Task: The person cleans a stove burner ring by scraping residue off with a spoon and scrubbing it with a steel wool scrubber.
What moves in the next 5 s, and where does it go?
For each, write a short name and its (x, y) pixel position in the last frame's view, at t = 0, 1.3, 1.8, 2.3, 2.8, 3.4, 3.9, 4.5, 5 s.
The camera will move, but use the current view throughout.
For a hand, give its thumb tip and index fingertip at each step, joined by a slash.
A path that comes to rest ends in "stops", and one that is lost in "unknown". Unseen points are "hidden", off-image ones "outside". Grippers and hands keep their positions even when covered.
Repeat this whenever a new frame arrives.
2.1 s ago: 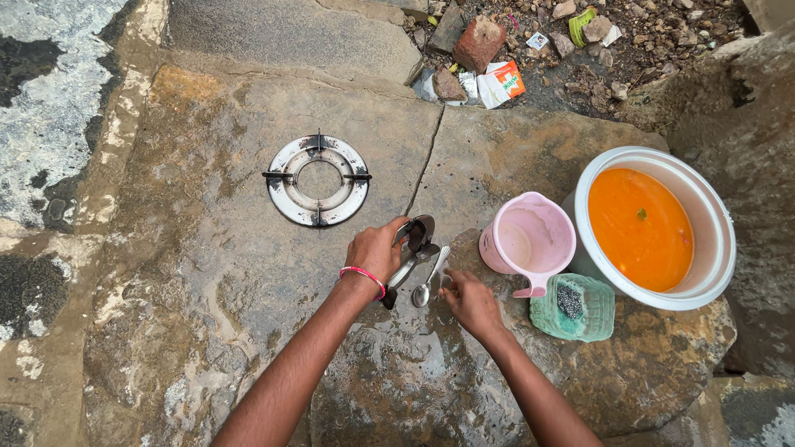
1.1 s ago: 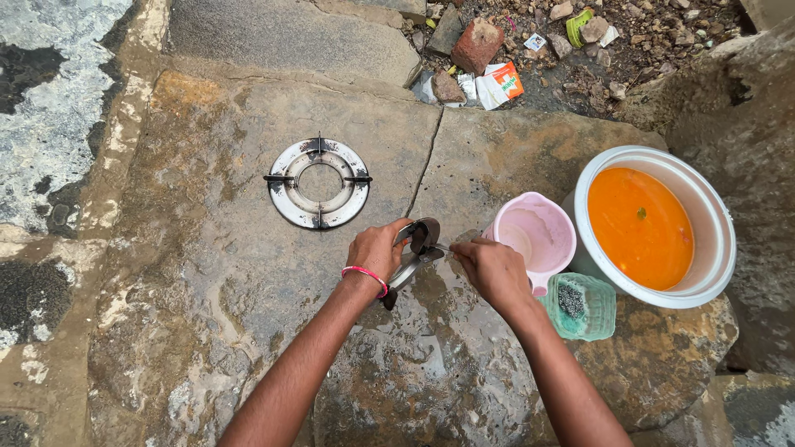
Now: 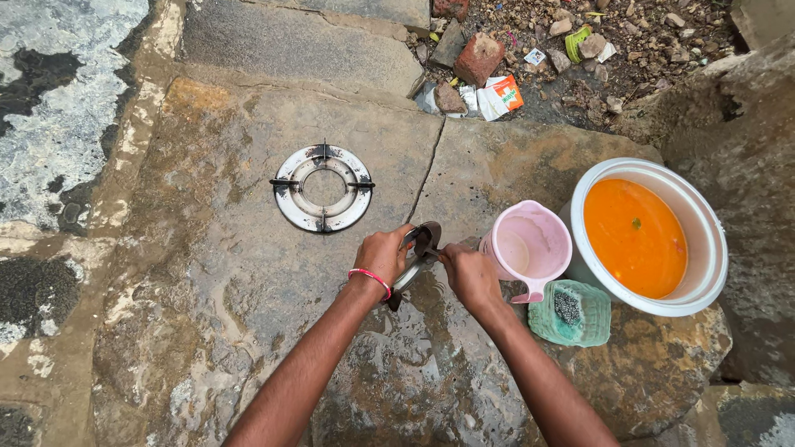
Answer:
steel burner ring with black prongs: (412, 258) (404, 260) (411, 262) (417, 256) (431, 251) (427, 245) (435, 246) (443, 243) (435, 243)
left hand: (406, 250)/(416, 232) (393, 251)/(395, 231) (404, 256)/(411, 236) (406, 255)/(415, 234) (414, 255)/(428, 233) (415, 247)/(422, 230) (421, 250)/(430, 233) (423, 252)/(433, 232) (422, 244)/(430, 230)
right hand: (441, 263)/(446, 264) (435, 255)/(441, 256) (446, 262)/(442, 262) (447, 260)/(448, 259) (453, 258)/(449, 257) (448, 255)/(449, 253) (456, 265)/(446, 256) (453, 269)/(442, 256) (462, 262)/(455, 256)

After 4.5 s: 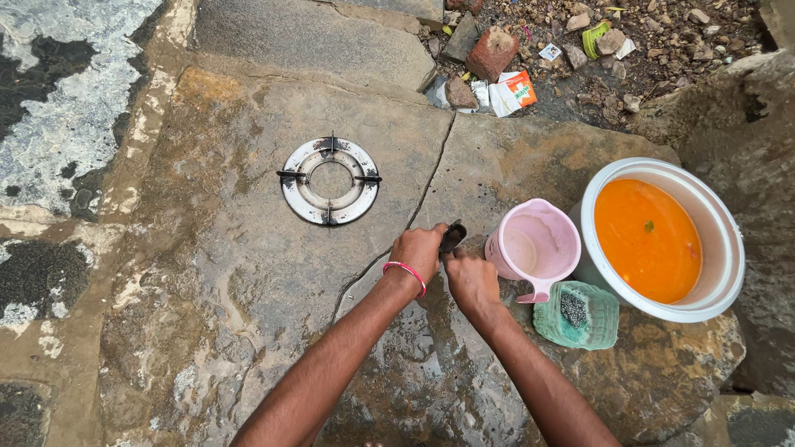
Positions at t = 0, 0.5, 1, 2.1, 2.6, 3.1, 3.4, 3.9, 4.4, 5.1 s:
steel burner ring with black prongs: (448, 241) (439, 242) (447, 235) (453, 246) (419, 253) (414, 255) (417, 255) (414, 254) (406, 257) (386, 277)
small steel spoon: hidden hidden hidden hidden (470, 260) (436, 248) (435, 248) (431, 244) stops
left hand: (428, 250)/(438, 229) (426, 242)/(435, 228) (427, 245)/(435, 230) (434, 252)/(446, 238) (409, 243)/(420, 228) (405, 258)/(420, 230) (405, 262)/(417, 233) (402, 261)/(412, 231) (391, 266)/(401, 235) (386, 282)/(369, 248)
right hand: (458, 268)/(447, 254) (467, 262)/(460, 255) (453, 265)/(450, 256) (457, 264)/(462, 266) (472, 263)/(469, 257) (455, 270)/(444, 260) (453, 279)/(440, 257) (444, 252)/(439, 248) (457, 255)/(437, 246) (438, 259)/(430, 246)

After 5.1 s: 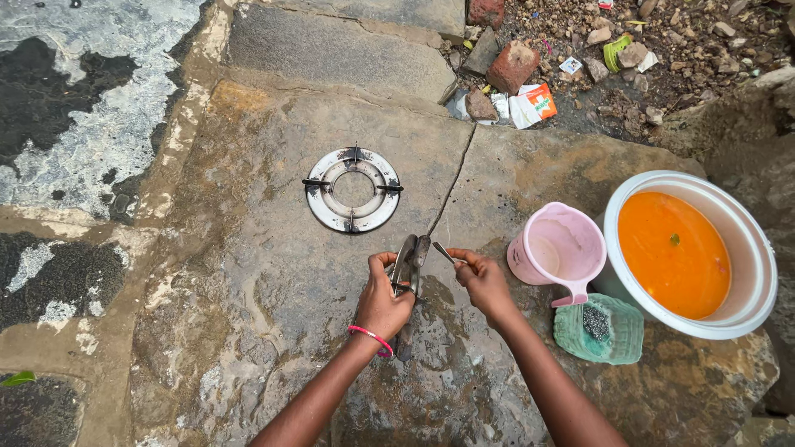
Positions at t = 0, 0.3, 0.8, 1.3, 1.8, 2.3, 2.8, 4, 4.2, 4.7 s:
steel burner ring with black prongs: (407, 286) (409, 297) (416, 287) (415, 286) (413, 287) (429, 272) (408, 289) (408, 298) stops
small steel spoon: (446, 255) (427, 258) (423, 257) (418, 251) (414, 264) (403, 260) (485, 317) (502, 327) stops
steel wool scrubber: (595, 323) (595, 323) (595, 323) (595, 323) (595, 323) (595, 323) (595, 323) (643, 330) (660, 345) (640, 312)
left hand: (407, 290)/(392, 256) (409, 271)/(399, 259) (411, 277)/(406, 240) (405, 289)/(402, 242) (409, 288)/(406, 244) (421, 293)/(421, 256) (396, 267)/(401, 240) (380, 284)/(372, 272) stops
right hand: (459, 269)/(450, 256) (437, 270)/(427, 257) (433, 274)/(423, 258) (431, 272)/(423, 255) (427, 280)/(420, 263) (424, 275)/(416, 258) (493, 331)/(491, 319) (669, 321)/(646, 318) (674, 321)/(648, 325) (628, 319)/(624, 310)

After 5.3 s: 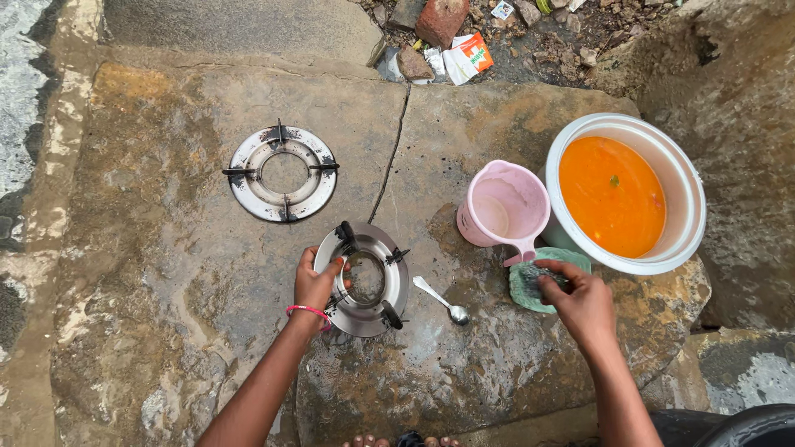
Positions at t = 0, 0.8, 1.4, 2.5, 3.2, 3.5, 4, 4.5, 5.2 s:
steel burner ring with black prongs: (363, 279) (366, 263) (361, 282) (355, 279) (352, 277) (349, 276) (348, 285) (358, 242) (356, 251)
steel wool scrubber: (539, 281) (389, 276) (404, 269) (390, 256) (394, 244) (391, 241) (389, 276) (396, 292) (362, 298)
left hand: (342, 258)/(335, 250) (353, 254)/(352, 237) (339, 265)/(338, 258) (335, 265)/(333, 257) (330, 268)/(327, 261) (328, 269)/(326, 263) (320, 266)/(317, 261) (342, 282)/(320, 262) (359, 300)/(365, 265)
right hand: (539, 278)/(535, 262) (391, 283)/(397, 274) (403, 270)/(407, 260) (393, 257)/(400, 251) (393, 249)/(400, 243) (389, 247)/(399, 243) (389, 273)/(401, 267) (392, 291)/(405, 286) (367, 305)/(366, 294)

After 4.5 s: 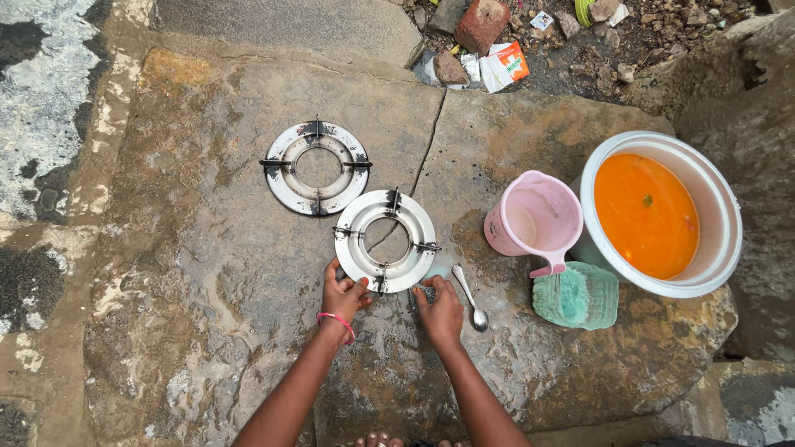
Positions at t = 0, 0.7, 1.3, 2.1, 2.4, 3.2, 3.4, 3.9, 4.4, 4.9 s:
steel burner ring with black prongs: (385, 241) (383, 250) (383, 251) (385, 253) (384, 254) (382, 253) (373, 255) stops
steel wool scrubber: (427, 293) (399, 297) (398, 304) (396, 296) (397, 289) (402, 302) (424, 292) (423, 314) (597, 313) (573, 283)
left hand: (368, 279)/(347, 258) (383, 298)/(391, 264) (381, 298)/(391, 266) (379, 299)/(391, 267) (381, 300)/(391, 267) (387, 300)/(394, 265) (391, 299)/(391, 263) (391, 296)/(408, 266) (378, 280)/(389, 263) (334, 240)/(322, 233)
right hand: (416, 291)/(429, 287) (393, 304)/(392, 292) (395, 308)/(394, 301) (397, 293)/(396, 285) (401, 285)/(399, 278) (406, 301)/(408, 294) (413, 294)/(416, 289) (416, 310)/(421, 300) (601, 316)/(607, 297) (572, 286)/(574, 274)

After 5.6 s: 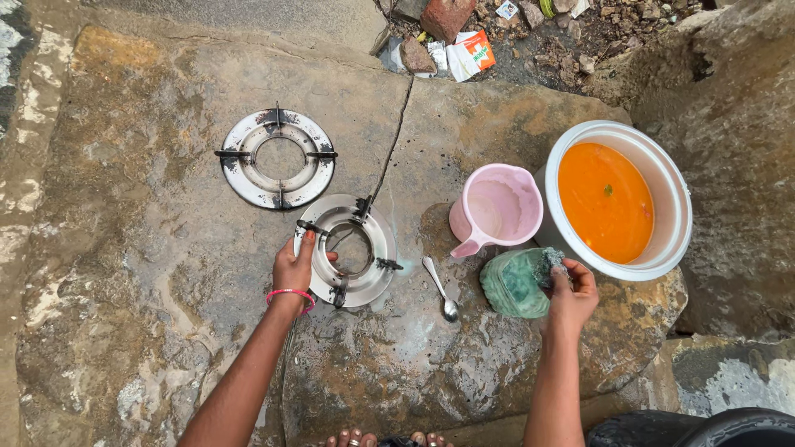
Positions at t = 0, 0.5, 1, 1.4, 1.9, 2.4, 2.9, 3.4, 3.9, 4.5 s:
steel burner ring with black prongs: (347, 251) (349, 253) (342, 255) (347, 261) (345, 258) (337, 251) (339, 250) (351, 260) (354, 278) (361, 279)
steel wool scrubber: (554, 264) (404, 289) (375, 300) (389, 278) (383, 296) (379, 290) (396, 277) (420, 312) (425, 291) (401, 244)
left hand: (312, 233)/(320, 241) (337, 275)/(335, 263) (330, 274)/(327, 269) (332, 281)/(327, 276) (329, 278)/(327, 276) (327, 270)/(326, 269) (320, 273)/(310, 254) (335, 257)/(338, 258) (377, 324)/(385, 339) (328, 273)/(307, 258)
right hand: (551, 271)/(559, 261) (402, 299)/(404, 276) (378, 303)/(372, 288) (380, 293)/(379, 282) (374, 295)/(389, 292) (373, 289)/(387, 283) (390, 272)/(404, 269) (417, 306)/(429, 293) (416, 284)/(427, 281) (397, 244)/(401, 238)

